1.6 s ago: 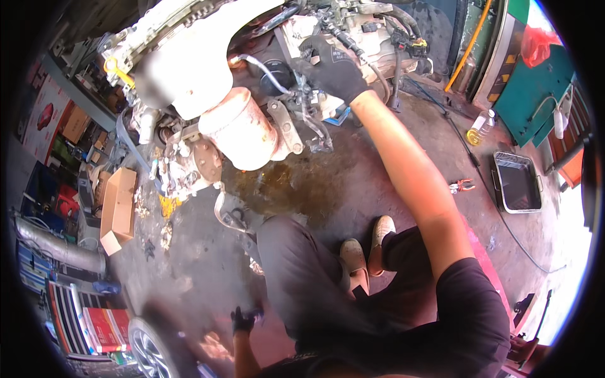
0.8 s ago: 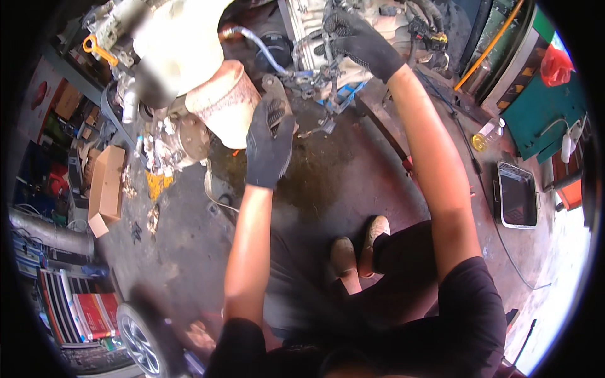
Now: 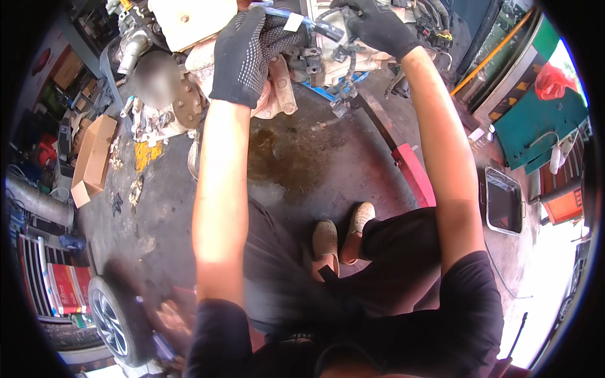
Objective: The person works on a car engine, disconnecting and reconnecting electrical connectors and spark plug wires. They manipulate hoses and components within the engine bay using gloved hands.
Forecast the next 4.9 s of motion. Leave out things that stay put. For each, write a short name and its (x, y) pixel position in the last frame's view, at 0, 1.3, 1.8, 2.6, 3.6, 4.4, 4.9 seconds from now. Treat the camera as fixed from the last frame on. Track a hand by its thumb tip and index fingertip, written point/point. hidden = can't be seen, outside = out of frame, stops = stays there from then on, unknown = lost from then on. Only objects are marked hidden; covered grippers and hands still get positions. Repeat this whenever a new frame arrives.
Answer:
blue sensor cable with white tag and connector: (277, 12) (260, 43) stops
gray corrugated wiring harness with connectors: (351, 52) (333, 56) (335, 57) (322, 63) (345, 71) (352, 74) (340, 66)
left hand: (257, 15)/(271, 14) (300, 97)/(303, 92) (309, 66)/(306, 50) (297, 63)/(307, 64) (316, 72)/(322, 81) (299, 79)/(304, 81) (303, 117)/(311, 115)
right hand: (350, 19)/(335, 4) (322, 35)/(322, 28) (320, 44)/(319, 39) (308, 40)/(307, 33) (347, 46)/(350, 43) (359, 43)/(351, 36) (347, 97)/(344, 84)

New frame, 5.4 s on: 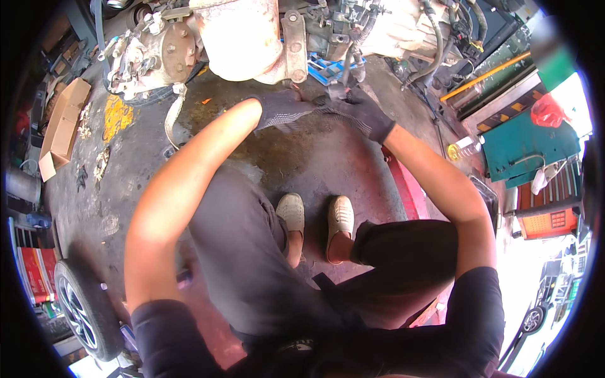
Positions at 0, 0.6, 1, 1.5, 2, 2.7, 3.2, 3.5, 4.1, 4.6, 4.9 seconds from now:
gray corrugated wiring harness with connectors: (357, 47) (369, 25) (359, 14) (392, 17) (400, 34) (353, 9) (353, 9) (353, 9) (353, 9) (353, 9) (335, 16)
left hand: (316, 106)/(307, 114) (293, 29)/(289, 23) (314, 38)/(308, 35) (326, 40)/(322, 39) (320, 23)/(309, 29) (310, 30)/(305, 36) (305, 24)/(301, 26) (310, 23)/(302, 18) (309, 25)/(299, 29) (294, 30)/(294, 29) (296, 20)/(296, 16)
right hand: (330, 106)/(323, 95) (351, 56)/(345, 43) (354, 37)/(349, 22) outside (362, 25)/(355, 13) (345, 35)/(339, 19) (337, 21)/(333, 11) (330, 23)/(331, 14) (344, 33)/(339, 23) (344, 33)/(332, 20) (361, 28)/(347, 18)

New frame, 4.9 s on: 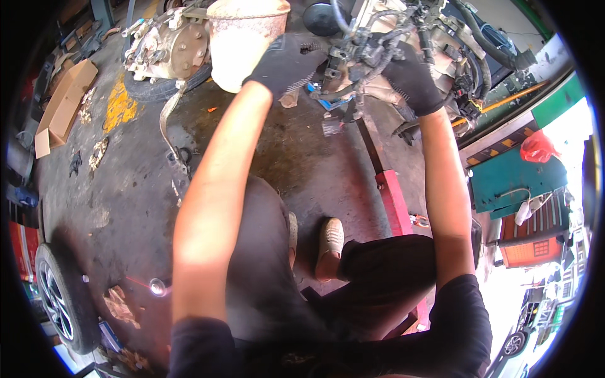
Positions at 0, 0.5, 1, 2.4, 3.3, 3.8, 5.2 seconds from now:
blue sensor cable with white tag and connector: (339, 19) (313, 40) (314, 47) (283, 40) (296, 26) (291, 31) (299, 31)
gray corrugated wiring harness with connectors: (376, 70) (389, 74) (388, 96) (408, 71) (433, 87) (453, 96) (433, 74)
left hand: (322, 53)/(321, 48) (317, 37)/(325, 38) (313, 56)/(320, 54) (304, 64)/(310, 64) (331, 55)/(318, 55) (322, 47)/(321, 49) (331, 51)/(321, 63)
right hand: (376, 68)/(366, 57) (376, 87)/(374, 66) (360, 116)/(353, 97) (347, 79)/(332, 81) (356, 75)/(333, 81) (361, 74)/(342, 82) (347, 78)/(333, 72)

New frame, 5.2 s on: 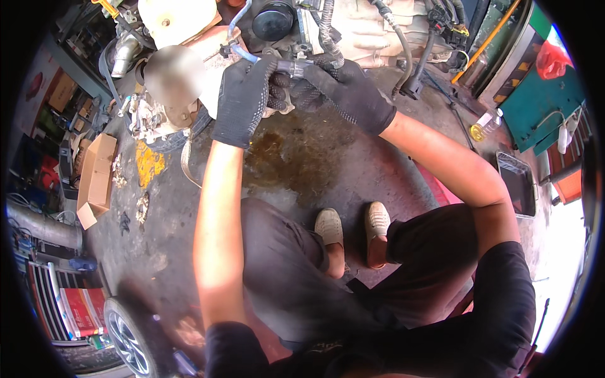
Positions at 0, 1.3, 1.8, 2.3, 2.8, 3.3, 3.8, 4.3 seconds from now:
blue sensor cable with white tag and connector: (241, 53) (249, 60) (246, 46) (229, 49) (220, 46) (225, 39) (216, 41) (224, 45)
gray corrugated wiring harness with connectors: (326, 36) (301, 33) (320, 51) (263, 37) (258, 44) (270, 34) (259, 32) (256, 31)
left hand: (279, 54)/(281, 68) (271, 61)/(279, 60) (290, 80)/(277, 49) (287, 65)/(276, 55) (279, 70)/(274, 58) (286, 64)/(284, 56) (281, 62)/(275, 52) (283, 62)/(279, 55)
right hand: (307, 70)/(297, 70) (316, 73)/(317, 56) (326, 83)/(325, 68) (303, 96)/(306, 88) (289, 87)/(286, 84) (296, 85)/(294, 83) (300, 72)/(301, 76) (297, 57)/(305, 40)

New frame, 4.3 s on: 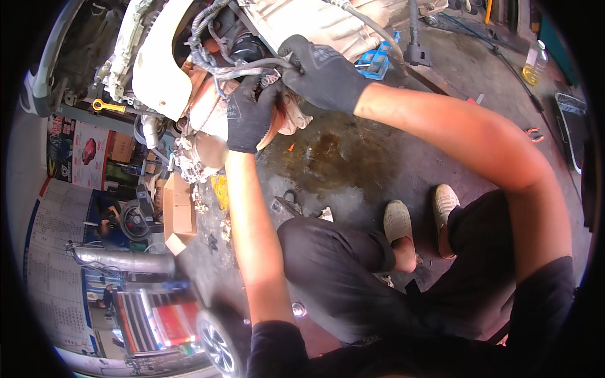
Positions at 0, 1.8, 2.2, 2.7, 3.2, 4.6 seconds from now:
blue sensor cable with white tag and connector: (221, 92) (239, 81) (242, 79) (241, 72) (198, 82) (198, 82)
gray corrugated wiring harness with connectors: (238, 70) (281, 30) (266, 25) (278, 18) (300, 12) (264, 9)
left hand: (278, 85)/(275, 77) (292, 72)/(287, 67) (290, 70)/(287, 67) (312, 61)/(306, 57) (297, 71)/(291, 73) (229, 40)/(224, 31)
right hand: (285, 75)/(289, 53) (339, 54)/(326, 42) (314, 40)/(315, 37) (316, 44)/(317, 38) (325, 36)/(315, 24) outside

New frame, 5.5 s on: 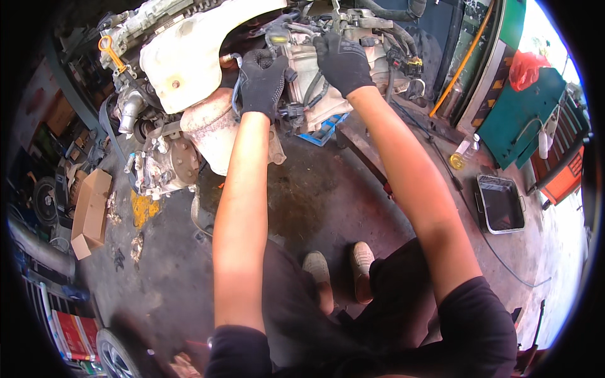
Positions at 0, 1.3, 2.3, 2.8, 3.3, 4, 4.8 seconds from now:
gray corrugated wiring harness with connectors: (312, 80) (323, 66) (308, 63) (316, 73) (307, 67) (329, 67) (366, 69)
left hand: (284, 57)/(269, 54) (246, 64)/(245, 53) (266, 89)/(268, 77) (268, 77)/(273, 65) (254, 80)/(264, 71) (267, 92)/(265, 87) (304, 191)/(305, 181)
right hand: (306, 40)/(318, 41) (326, 88)/(325, 84) (326, 67)/(325, 70) (327, 69)/(325, 69) (320, 57)/(316, 60) (307, 64)/(297, 53) (317, 40)/(311, 22)

